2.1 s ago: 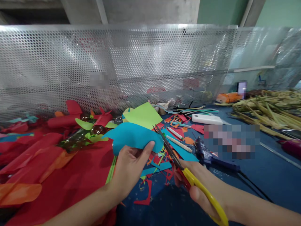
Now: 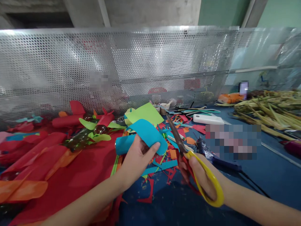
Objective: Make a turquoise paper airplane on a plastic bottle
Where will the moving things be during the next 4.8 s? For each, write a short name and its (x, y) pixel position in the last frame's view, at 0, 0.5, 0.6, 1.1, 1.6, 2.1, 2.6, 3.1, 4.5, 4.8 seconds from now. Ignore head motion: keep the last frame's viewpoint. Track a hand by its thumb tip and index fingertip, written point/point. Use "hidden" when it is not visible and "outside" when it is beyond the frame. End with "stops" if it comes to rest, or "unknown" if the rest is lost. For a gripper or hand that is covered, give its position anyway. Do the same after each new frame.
yellow and red handled scissors: (186, 156) (188, 147) (191, 143) (186, 150) (185, 159) (183, 169) (182, 170) (182, 171) hidden hidden
turquoise paper strip: (149, 134) (153, 144) (147, 139) (158, 196) (163, 175) (163, 175) (165, 176) (164, 175) (167, 172) (160, 162)
left hand: (160, 142)/(155, 138) (150, 129)/(151, 126) (131, 119)/(142, 118) (170, 162)/(173, 171) (160, 139)/(155, 142) (156, 141)/(152, 141) (155, 141)/(150, 142) (154, 141)/(148, 141) (155, 140)/(153, 139) (148, 135)/(147, 134)
right hand: (181, 159)/(185, 171) (176, 161)/(182, 157) (180, 156)/(184, 152) (179, 164)/(179, 163) (189, 171)/(190, 183) (185, 192)/(185, 191) (184, 190)/(173, 182) (183, 188)/(178, 186) unknown

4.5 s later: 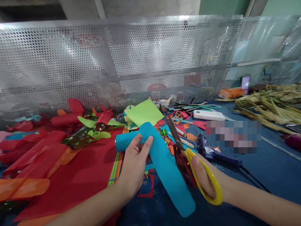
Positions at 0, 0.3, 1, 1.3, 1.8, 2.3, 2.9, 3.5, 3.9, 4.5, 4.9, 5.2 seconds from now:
yellow and red handled scissors: hidden hidden (182, 168) (181, 167) (180, 167) (179, 150) (190, 171) stops
turquoise paper strip: (167, 168) (159, 158) (162, 160) (161, 163) (162, 164) (158, 156) (159, 155) (169, 147) (170, 148) (170, 151) (167, 145) (163, 140)
left hand: (155, 136)/(152, 136) (147, 131)/(146, 131) (148, 134)/(145, 136) (147, 134)/(144, 136) (146, 134)/(146, 134) (145, 128)/(145, 127) (149, 128)/(148, 132) (164, 141)/(169, 144) (167, 145)/(166, 150) (166, 143)/(168, 147) (161, 141)/(164, 145) (160, 138)/(161, 141)

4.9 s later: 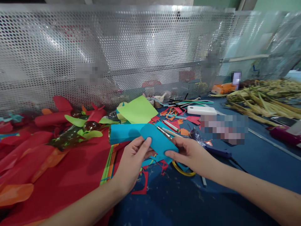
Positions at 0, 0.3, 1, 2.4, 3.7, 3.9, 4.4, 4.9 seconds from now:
yellow and red handled scissors: (180, 167) (180, 167) (180, 167) (180, 167) (178, 148) (176, 152) (176, 155) (177, 155)
turquoise paper strip: (159, 142) (155, 137) (153, 165) (160, 166) (137, 133) (136, 134) (143, 140) (144, 142)
left hand: (154, 139)/(157, 142) (152, 135)/(153, 139) (160, 152)/(160, 150) (167, 155)/(165, 162) (140, 124)/(139, 128) (141, 125)/(141, 129) (148, 133)/(149, 136) (148, 133)/(149, 137)
right hand: (165, 154)/(173, 156) (167, 151)/(169, 152) (171, 155)/(174, 155) (169, 141)/(173, 149) (176, 161)/(176, 163) (173, 170)/(163, 154) (175, 178)/(162, 148) (176, 176)/(177, 163)

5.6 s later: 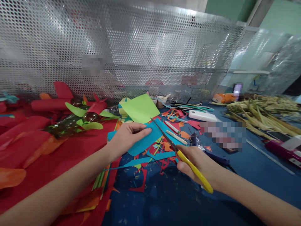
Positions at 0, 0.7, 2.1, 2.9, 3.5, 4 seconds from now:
yellow and red handled scissors: (180, 154) (172, 137) (172, 130) stops
turquoise paper strip: (145, 139) (150, 150) (140, 141) (143, 158) (153, 151) (149, 159)
turquoise paper piece with a rounded end: hidden hidden (163, 166) (168, 165) (161, 149) (170, 152)
left hand: (154, 131)/(153, 133) (158, 141)/(155, 145) (150, 131)/(146, 132) (159, 151)/(156, 151) (158, 151)/(159, 149) (151, 160)/(156, 160)
right hand: (176, 168)/(182, 164) (173, 144)/(172, 143) (171, 150)/(167, 149) (169, 145)/(167, 141) (166, 154)/(166, 151) (167, 156)/(167, 153)

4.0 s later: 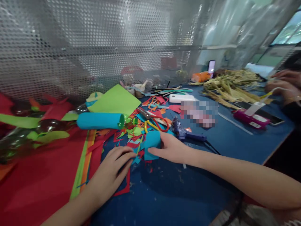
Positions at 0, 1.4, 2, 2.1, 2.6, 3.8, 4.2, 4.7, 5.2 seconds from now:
yellow and red handled scissors: (153, 121) (153, 121) (153, 121) (149, 124) (147, 123) (148, 115) stops
turquoise paper strip: (129, 160) (115, 160) (119, 156) (120, 151) (124, 152) (123, 152) (120, 148) (130, 166) (134, 169)
turquoise paper piece with a rounded end: (152, 144) (149, 160) (153, 185) stops
left hand: (130, 161)/(137, 158) (114, 158)/(124, 151) (122, 157)/(124, 147) (125, 160)/(128, 149) (129, 164)/(135, 151) (126, 164)/(132, 152) (122, 156)/(131, 152) (134, 169)/(135, 165) (139, 185)/(140, 192)
right hand: (147, 151)/(147, 148) (149, 153)/(148, 152) (149, 149)/(146, 148) (155, 136)/(152, 131) (153, 130)/(155, 132) (156, 126)/(155, 128) (140, 172)/(137, 176) (136, 169)/(143, 171) (137, 162)/(138, 149)

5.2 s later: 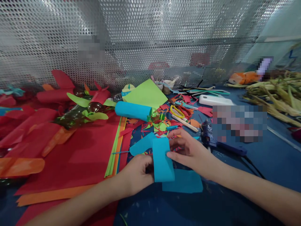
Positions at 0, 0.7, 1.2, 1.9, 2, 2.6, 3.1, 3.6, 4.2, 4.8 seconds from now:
turquoise paper strip: (163, 159) (165, 151) (166, 152) (161, 147) (161, 146) (161, 144) (161, 146) (160, 146) (159, 150) (159, 151)
left hand: (165, 175)/(165, 181) (166, 165)/(160, 173) (164, 164)/(149, 175) (163, 160)/(147, 172) (164, 160)/(154, 173) (167, 166)/(167, 162) (168, 167)/(166, 167) (169, 165)/(170, 160) (157, 153)/(146, 171) (160, 155)/(149, 167)
right hand: (168, 154)/(168, 142) (173, 145)/(173, 136) (174, 141)/(179, 145) (163, 168)/(172, 163) (164, 167)/(172, 163) (166, 163)/(172, 163) (165, 165)/(166, 162) (166, 163)/(169, 161) (164, 164)/(173, 165) (166, 161)/(176, 164)

